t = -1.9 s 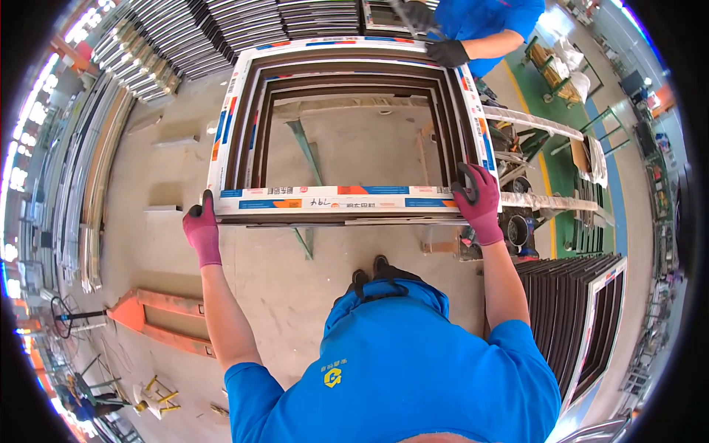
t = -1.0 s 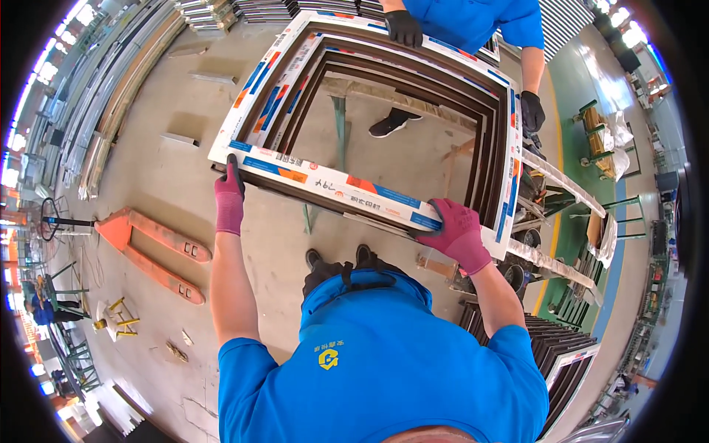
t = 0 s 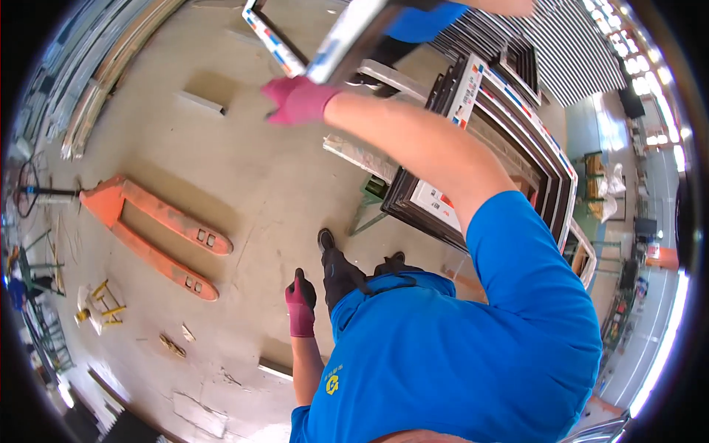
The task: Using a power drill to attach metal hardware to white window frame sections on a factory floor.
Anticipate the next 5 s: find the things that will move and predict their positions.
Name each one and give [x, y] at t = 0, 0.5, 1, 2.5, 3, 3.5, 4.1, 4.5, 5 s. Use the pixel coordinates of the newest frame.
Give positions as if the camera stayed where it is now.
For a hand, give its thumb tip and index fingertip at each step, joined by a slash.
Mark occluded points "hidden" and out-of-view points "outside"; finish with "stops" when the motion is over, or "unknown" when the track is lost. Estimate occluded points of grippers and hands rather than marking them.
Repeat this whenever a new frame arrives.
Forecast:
white window frame with printed protective tape: [316, 33] [254, 45] [254, 45] [254, 45] [254, 45] hidden hidden hidden hidden
silver metal friction hinge: hidden hidden hidden hidden hidden [507, 265] [518, 297] stops
left hand: [296, 269]/[301, 290] [346, 212]/[340, 231] [422, 157]/[409, 176] [500, 227]/[489, 223] [501, 220]/[485, 213] [488, 201]/[479, 194] [513, 231]/[507, 226] [521, 240]/[516, 240] [528, 241]/[522, 247]
right hand: [272, 118]/[268, 93] [447, 232]/[455, 200] [465, 252]/[478, 226] [517, 267]/[512, 276] [564, 290]/[555, 298] [531, 308]/[526, 303] [507, 263]/[510, 260] [507, 269]/[508, 267] [540, 296]/[537, 290]

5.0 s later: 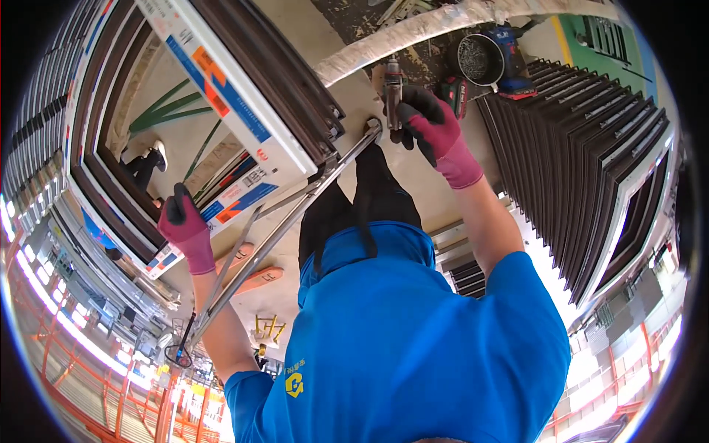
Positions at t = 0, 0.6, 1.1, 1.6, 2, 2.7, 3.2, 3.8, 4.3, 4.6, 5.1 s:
silver metal friction hinge: [282, 227] [282, 227] [282, 227] [282, 227] [282, 227] [282, 227] [282, 227] [259, 225] [264, 223] stops
small metal corner bracket: [392, 97] [315, 134] [312, 127] [314, 136] [307, 128] [307, 123] [324, 135] [327, 135] stops
left hand: [181, 186]/[186, 206] [185, 183]/[188, 204] [186, 184]/[188, 202] [186, 186]/[187, 203] [183, 185]/[187, 200] [204, 155]/[192, 174] [328, 103]/[314, 84] [317, 115]/[321, 86] [316, 125]/[317, 101] stops
right hand: [405, 108]/[395, 95] [342, 117]/[319, 95] [343, 109]/[309, 107] [335, 128]/[312, 119] [320, 132]/[316, 101] [326, 123]/[327, 105] [407, 153]/[411, 142] [368, 141]/[357, 130] [366, 142]/[352, 137] stops

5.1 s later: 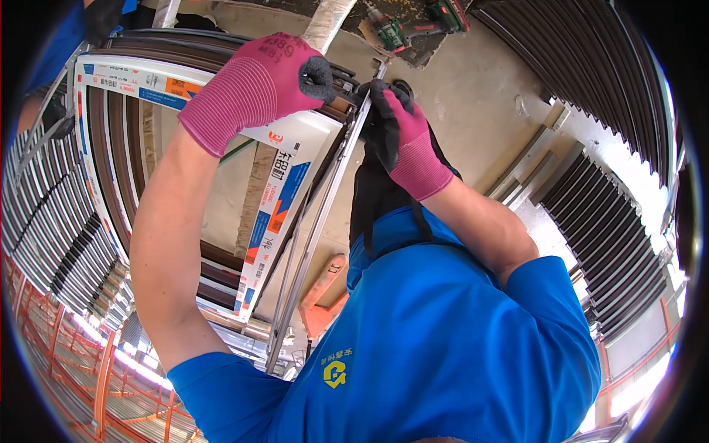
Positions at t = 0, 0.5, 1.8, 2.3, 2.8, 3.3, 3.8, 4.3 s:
silver metal friction hinge: [319, 216] [323, 205] [314, 215] [284, 217] stops
green cordless drill: [414, 28] [414, 28] [457, 183] [460, 270] [452, 311] [463, 277] [456, 252] [447, 261]
left hand: [316, 94]/[311, 70] [311, 89]/[311, 75] [246, 297]/[252, 284] [343, 269]/[367, 250] [395, 245]/[402, 224] [390, 256]/[406, 234] [388, 263]/[398, 243] [338, 265]/[347, 250]
right hand: [379, 86]/[364, 88] [393, 83]/[370, 83] [445, 199]/[444, 175] [444, 273]/[445, 262] [446, 310]/[444, 291] [454, 287]/[453, 260] [455, 264]/[448, 243] [423, 271]/[431, 244]

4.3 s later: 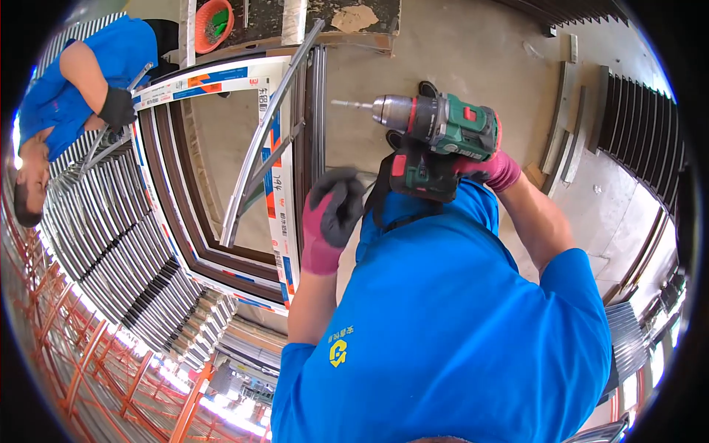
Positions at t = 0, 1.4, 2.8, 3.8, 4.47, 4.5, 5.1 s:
silver metal friction hinge: [266, 127] [289, 130] [275, 118] [252, 133] [258, 128] [258, 128] [263, 125]
green cordless drill: [441, 133] [392, 101] [413, 133] [368, 152] [366, 143] stops
left hand: [344, 188]/[352, 174] [298, 104]/[297, 46] [298, 94]/[305, 53] [274, 87]/[297, 40] [286, 92]/[298, 40] stops
right hand: [442, 177]/[425, 131] [400, 145]/[390, 115] [404, 164]/[399, 143] [370, 186]/[360, 160] [367, 175]/[360, 153] [367, 174]/[360, 152] [367, 173]/[352, 148]

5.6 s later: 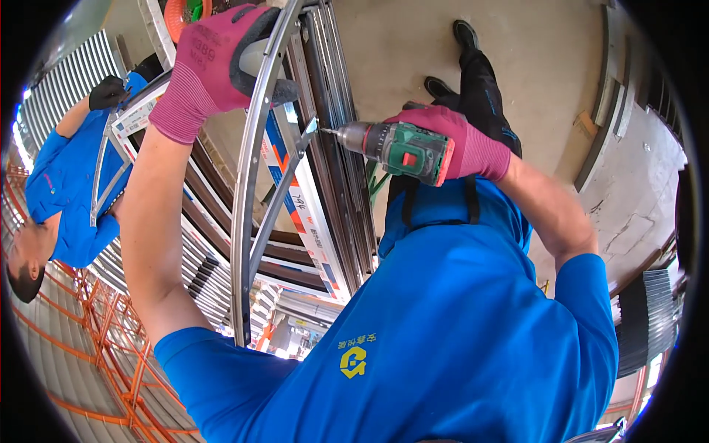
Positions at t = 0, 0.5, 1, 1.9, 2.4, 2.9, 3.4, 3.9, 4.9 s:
green cordless drill: [401, 150] [457, 134] [486, 136] [518, 123] [556, 184] [532, 221] [503, 244] [487, 251] [421, 113]
left hand: [275, 85]/[280, 6] [254, 87]/[268, 17] [177, 191]/[183, 178] [395, 133]/[405, 121] [419, 176]/[432, 164] [414, 209]/[426, 186] [413, 248]/[413, 231] [395, 243]/[411, 232] [262, 93]/[285, 95]
right hand: [413, 169]/[390, 130] [458, 156]/[447, 123] [481, 169]/[477, 146] [537, 169]/[518, 135] [568, 214]/[548, 190] [547, 244]/[525, 225] [512, 243]/[478, 225] [484, 273]/[469, 259] [421, 132]/[401, 119]

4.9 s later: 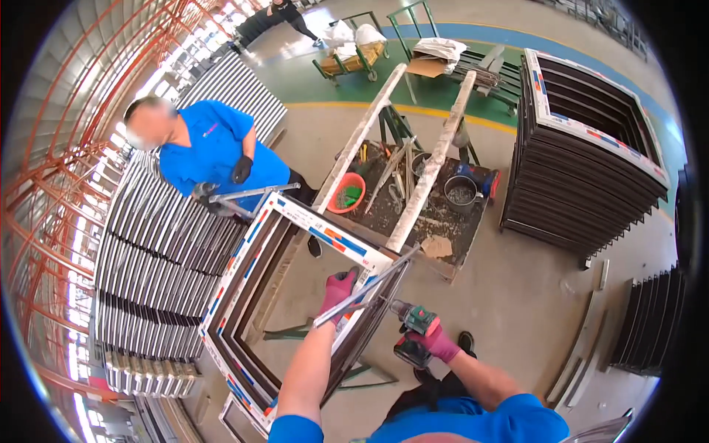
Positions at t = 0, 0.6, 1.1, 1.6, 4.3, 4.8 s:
left hand: [356, 268]/[359, 280] [354, 261]/[355, 271] [355, 271]/[353, 268] [312, 263]/[321, 274] unknown

